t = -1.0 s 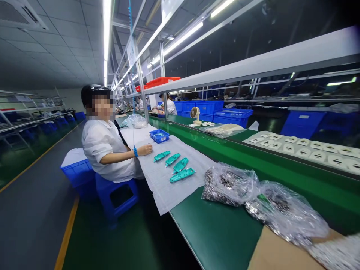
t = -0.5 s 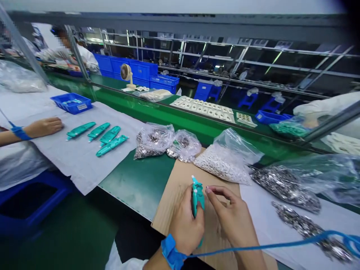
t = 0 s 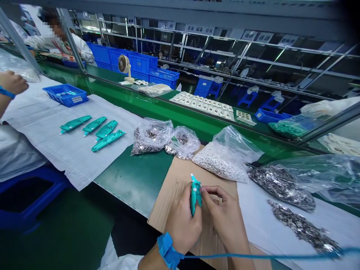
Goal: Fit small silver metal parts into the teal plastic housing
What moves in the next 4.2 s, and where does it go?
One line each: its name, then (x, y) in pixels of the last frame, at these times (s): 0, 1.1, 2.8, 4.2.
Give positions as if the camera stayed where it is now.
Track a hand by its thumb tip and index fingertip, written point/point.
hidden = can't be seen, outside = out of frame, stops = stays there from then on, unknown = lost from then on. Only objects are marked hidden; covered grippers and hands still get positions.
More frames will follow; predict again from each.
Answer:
right hand: (201, 187)/(201, 191) (199, 187)/(200, 192) (199, 183)/(195, 185) (198, 184)/(195, 189)

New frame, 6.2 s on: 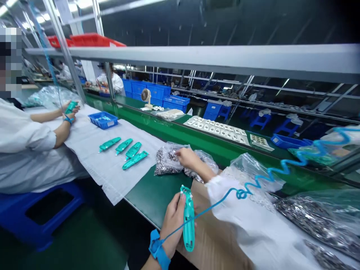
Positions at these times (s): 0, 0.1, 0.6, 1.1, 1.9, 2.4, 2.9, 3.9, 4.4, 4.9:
teal plastic housing: (188, 219) (185, 219) (205, 212) (206, 212) (204, 213) (210, 217) (215, 217) (214, 218) (215, 219) (216, 221)
small silver metal part: hidden hidden hidden hidden hidden (225, 187) (220, 223) (214, 219) hidden hidden
left hand: (187, 193)/(189, 194) (185, 193)/(184, 191) (209, 204)/(202, 185) (211, 207)/(203, 186) (199, 217)/(212, 211) (210, 234)/(214, 224) (218, 233)/(220, 222) (212, 225)/(215, 219) (210, 220)/(214, 216) (210, 221)/(214, 220)
right hand: (178, 158)/(178, 157) (169, 158)/(171, 154) (174, 160)/(174, 156) (172, 160)/(172, 155) (175, 154)/(177, 152) (230, 188)/(228, 190) (226, 225)/(222, 229) (218, 216)/(216, 223) (217, 221)/(212, 225) (198, 162)/(199, 161)

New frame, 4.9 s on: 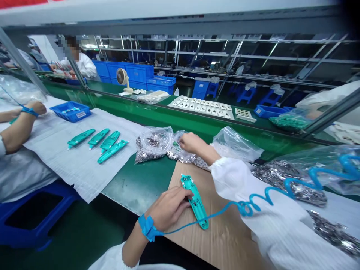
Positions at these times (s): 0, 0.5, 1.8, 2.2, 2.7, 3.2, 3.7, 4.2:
left hand: (189, 203)/(194, 200) (191, 205)/(195, 201) (194, 209)/(199, 205) stops
right hand: (179, 145)/(180, 144) (185, 144)/(183, 143) (207, 204)/(202, 207) (208, 206)/(203, 207) (203, 208)/(200, 214) (204, 208)/(201, 215) (203, 208)/(201, 215) (204, 210)/(199, 211)

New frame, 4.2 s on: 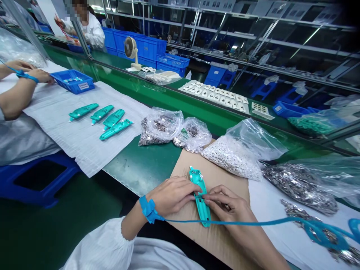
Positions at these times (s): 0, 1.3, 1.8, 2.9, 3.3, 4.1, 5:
teal plastic housing: (200, 197) (201, 190) (202, 190) (200, 189) (205, 192) stops
small silver metal part: hidden hidden hidden hidden (261, 213) (216, 216) (211, 216)
left hand: (197, 199)/(203, 195) (194, 192)/(201, 190) (194, 192)/(201, 189) (189, 191)/(199, 186) (201, 191)/(207, 189) (202, 193)/(206, 189) (200, 195)/(208, 192)
right hand: (205, 199)/(199, 199) (315, 235)/(307, 234) (321, 238)/(313, 235) (303, 229)/(296, 228) (268, 218)/(261, 215) (228, 224)/(213, 217) (216, 219)/(216, 221)

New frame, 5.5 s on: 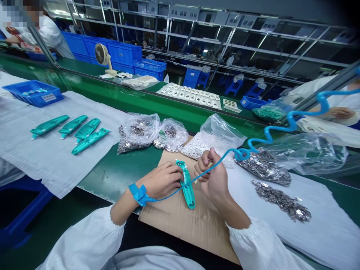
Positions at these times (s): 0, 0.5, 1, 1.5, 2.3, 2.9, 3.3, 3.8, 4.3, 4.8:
small wooden stick tool: hidden (205, 170) hidden hidden hidden (222, 182) (214, 197) (211, 198) (226, 194) (211, 200)
left hand: (183, 185)/(184, 183) (184, 189)/(186, 186) (185, 188)/(185, 186) (184, 189)/(186, 186) (185, 190)/(185, 186) (184, 195)/(188, 185) (190, 202)/(189, 187) stops
right hand: (210, 147)/(208, 164) (205, 153)/(202, 168) (200, 155)/(192, 159) (210, 155)/(201, 158) (199, 158)/(193, 162) (226, 166)/(214, 168) (219, 179)/(207, 181) (216, 179)/(207, 184) (230, 177)/(222, 185) (216, 183)/(206, 188)

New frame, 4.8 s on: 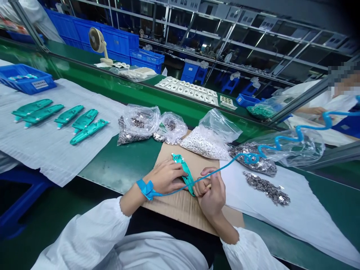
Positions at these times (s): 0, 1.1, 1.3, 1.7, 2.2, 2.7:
right hand: (214, 171)/(204, 176) (221, 170)/(211, 176) (216, 170)/(207, 176) (217, 169)/(209, 177) (215, 170)/(207, 179) (217, 173)/(208, 183)

